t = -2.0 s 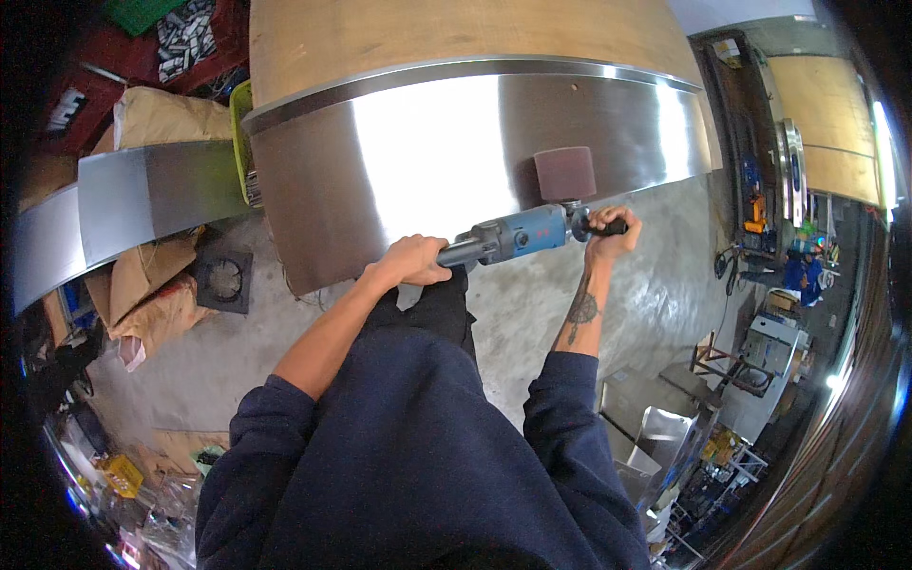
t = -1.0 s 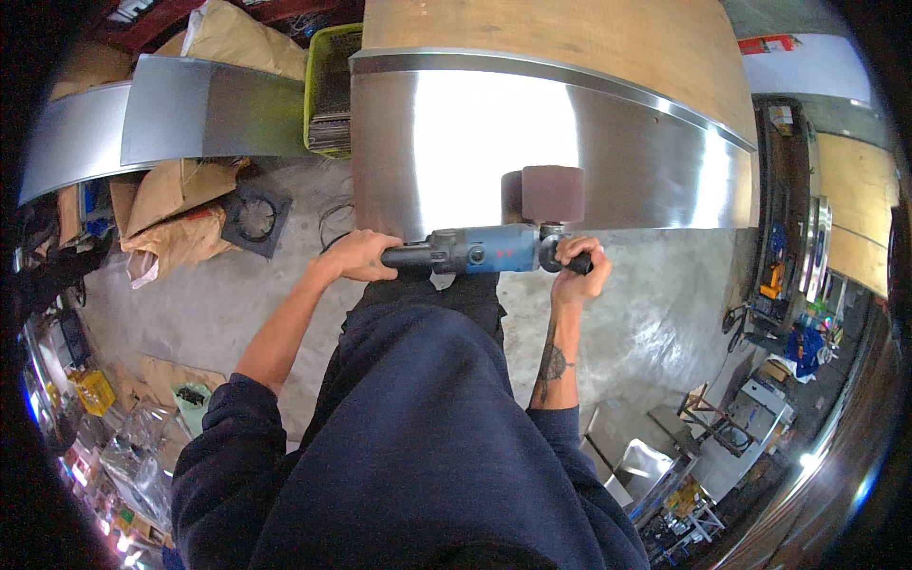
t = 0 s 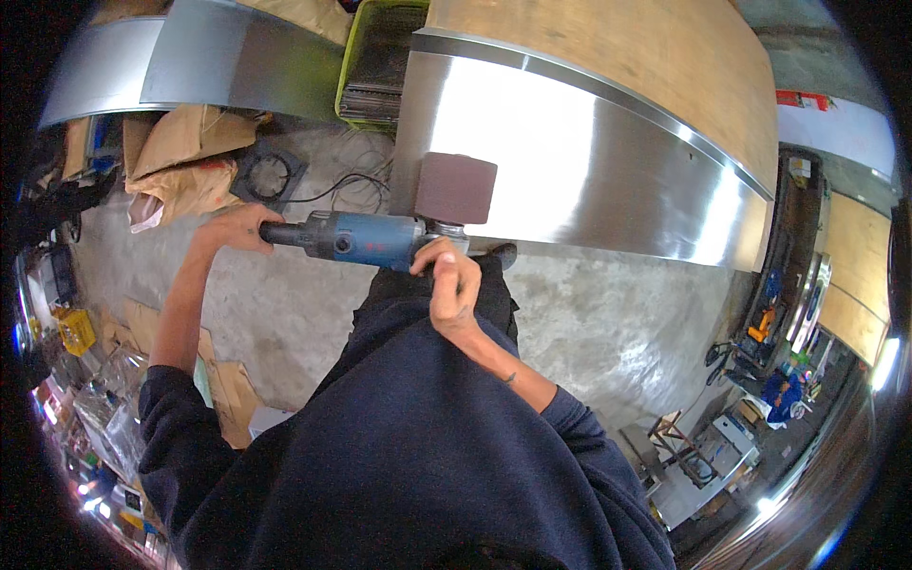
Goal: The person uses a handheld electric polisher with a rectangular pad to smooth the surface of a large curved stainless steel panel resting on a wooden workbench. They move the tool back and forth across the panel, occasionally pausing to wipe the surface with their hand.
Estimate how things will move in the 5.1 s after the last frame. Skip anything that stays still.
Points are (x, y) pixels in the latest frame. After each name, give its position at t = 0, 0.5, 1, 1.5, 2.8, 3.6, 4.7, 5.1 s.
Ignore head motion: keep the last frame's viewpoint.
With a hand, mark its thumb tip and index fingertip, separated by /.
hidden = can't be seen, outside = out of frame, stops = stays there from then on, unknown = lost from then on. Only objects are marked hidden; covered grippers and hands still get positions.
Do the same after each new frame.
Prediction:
blue electric polisher with maroon abrasive drum: (379, 239) (324, 255) (322, 227) (325, 219) (400, 198) (470, 207) (578, 226) (612, 233)
left hand: (268, 252)/(278, 229) (234, 285)/(239, 267) (229, 260)/(234, 239) (232, 248)/(239, 228) (281, 209)/(295, 186) (343, 216)/(354, 194) (468, 223)/(472, 209) (515, 227)/(517, 211)
right hand: (444, 250)/(421, 271) (358, 264)/(365, 282) (356, 230)/(366, 253) (357, 232)/(367, 246) (462, 206)/(457, 229) (543, 220)/(533, 240) (641, 240)/(630, 258) (669, 245)/(657, 259)

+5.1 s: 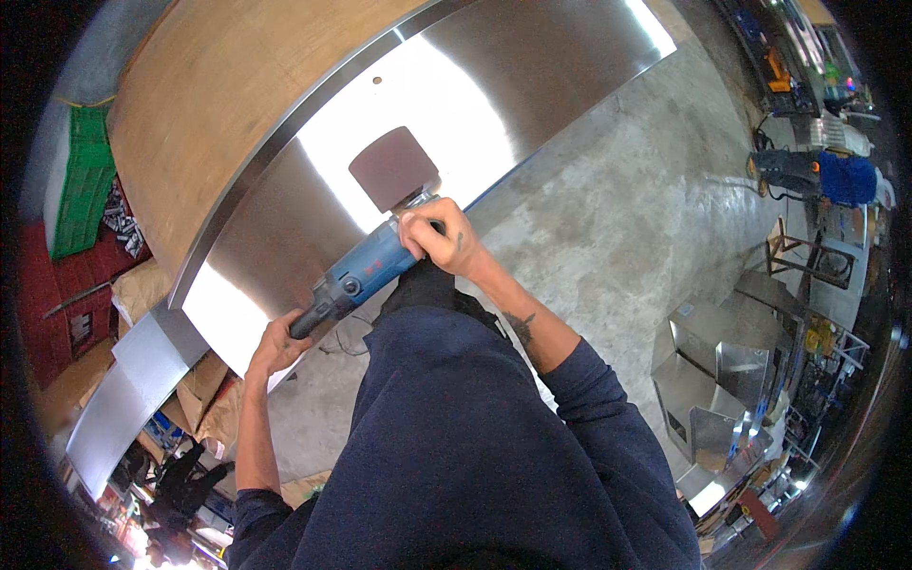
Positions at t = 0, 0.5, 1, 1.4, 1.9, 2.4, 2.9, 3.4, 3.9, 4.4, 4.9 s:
blue electric polisher with maroon abrasive drum: (376, 261) (433, 218) (474, 188) (508, 162) (570, 124) (607, 99) (636, 80) (653, 64) (681, 51) (673, 37) (673, 37)
left hand: (310, 342)/(308, 322) (351, 315)/(347, 295) (382, 297)/(377, 280) (414, 270)/(409, 251) (480, 234)/(469, 210) (526, 199)/(512, 177) (569, 168)/(550, 148) (598, 143)/(575, 126) (627, 118)/(608, 101) (621, 98)/(602, 81) (625, 90)/(604, 76)
right hand: (410, 222)/(422, 249) (485, 160)/(496, 196) (534, 132)/(544, 167) (570, 108)/(578, 142) (631, 74)/(638, 106) (662, 55)/(669, 84) (688, 42)/(692, 70) (701, 32)/(704, 56) (728, 26)/(730, 46) (720, 14)/(721, 34) (719, 17)/(721, 34)

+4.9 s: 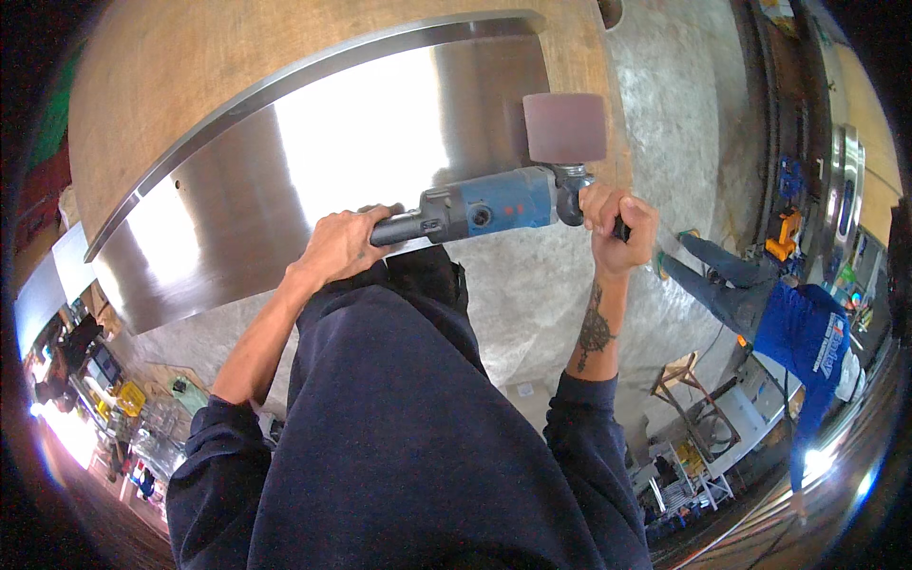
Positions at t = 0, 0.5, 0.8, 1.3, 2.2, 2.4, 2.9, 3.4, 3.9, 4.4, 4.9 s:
blue electric polisher with maroon abrasive drum: (513, 201) (510, 203) (502, 210) (466, 225) (387, 251) (390, 247) (404, 249) (403, 252) (394, 260) (374, 267) (335, 283)
left hand: (391, 247)/(391, 213) (392, 251)/(392, 218) (387, 255)/(388, 222) (364, 266)/(364, 232) (301, 278)/(312, 251) (304, 273)/(316, 250) (321, 277)/(326, 246) (311, 277)/(323, 254) (311, 286)/(318, 252) (293, 293)/(308, 261) (271, 305)/(282, 271)
right hand: (634, 204)/(613, 230) (627, 206)/(608, 232) (621, 214)/(600, 237) (588, 234)/(567, 258) (502, 260)/(488, 283) (514, 245)/(499, 272) (537, 238)/(521, 264) (533, 240)/(517, 267) (527, 250)/(509, 276) (507, 260)/(492, 286) (447, 285)/(439, 305)

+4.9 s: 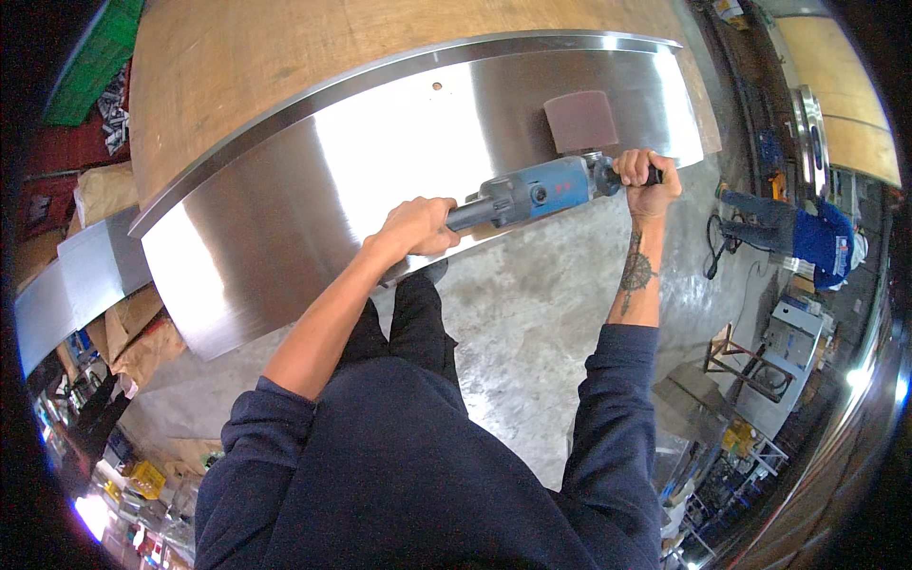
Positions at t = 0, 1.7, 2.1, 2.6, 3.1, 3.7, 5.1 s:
blue electric polisher with maroon abrasive drum: (554, 187) (440, 246) (404, 252) (356, 276) (307, 305) (252, 332) (174, 373)
left hand: (451, 243)/(451, 216) (353, 305)/(356, 278) (322, 310)/(329, 282) (292, 330)/(296, 301) (261, 350)/(261, 326) (222, 365)/(220, 345) (156, 408)/(154, 390)
right hand: (658, 154)/(646, 179) (560, 203)/(550, 232) (517, 211)/(505, 242) (453, 243)/(446, 269) (361, 289)/(365, 315) (268, 334)/(281, 355) (151, 375)/(171, 390)

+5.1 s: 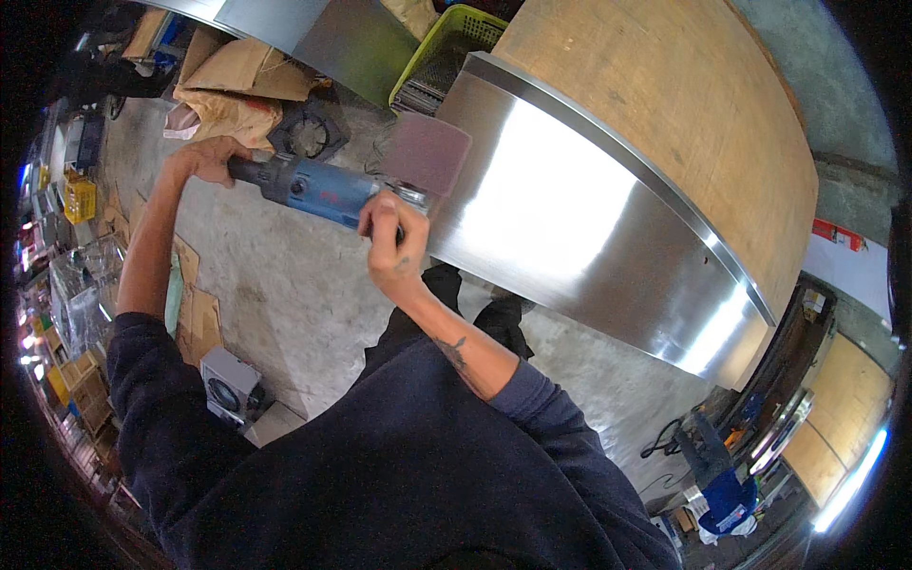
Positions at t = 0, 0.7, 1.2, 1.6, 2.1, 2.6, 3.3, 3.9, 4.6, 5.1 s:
blue electric polisher with maroon abrasive drum: (336, 195) (362, 330) (488, 355) (510, 289) (425, 229) (366, 170) (366, 163) (399, 177) (434, 186) (480, 211)
left hand: (226, 185)/(243, 166) (308, 378)/(316, 347) (414, 391)/(409, 362) (386, 318)/(395, 281) (280, 235)/(306, 209) (251, 165)/(273, 149) (254, 154)/(278, 138) (276, 167)/(303, 146) (304, 168)/(335, 145) (345, 189)/(374, 169)
right hand: (387, 197)/(370, 228) (360, 305)/(384, 335) (573, 326)/(568, 350) (664, 252)/(640, 280) (535, 249)/(517, 283) (427, 180)/(424, 218) (416, 173)/(420, 202) (476, 189)/(460, 223) (492, 211)/(498, 229) (548, 231)/(548, 253)

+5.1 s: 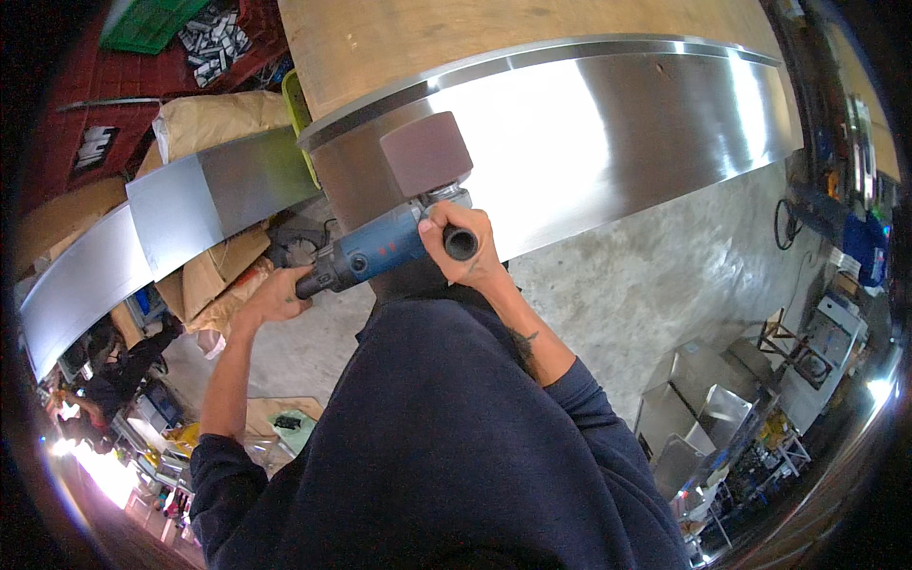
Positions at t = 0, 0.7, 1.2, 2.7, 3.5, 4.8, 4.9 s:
blue electric polisher with maroon abrasive drum: (386, 242) (440, 221) (491, 202) (634, 166) (683, 154) (734, 136) (737, 135)
left hand: (308, 305)/(315, 273) (346, 287)/(357, 265) (381, 265)/(391, 240) (537, 214)/(539, 196) (604, 189)/(604, 172) (681, 154)/(675, 143) (683, 154)/(677, 143)
right hand: (422, 225)/(443, 237) (492, 197)/(510, 207) (557, 171)/(572, 189) (693, 151)/(699, 166) (730, 145)/(737, 159) (769, 133)/(773, 144) (773, 130)/(777, 142)

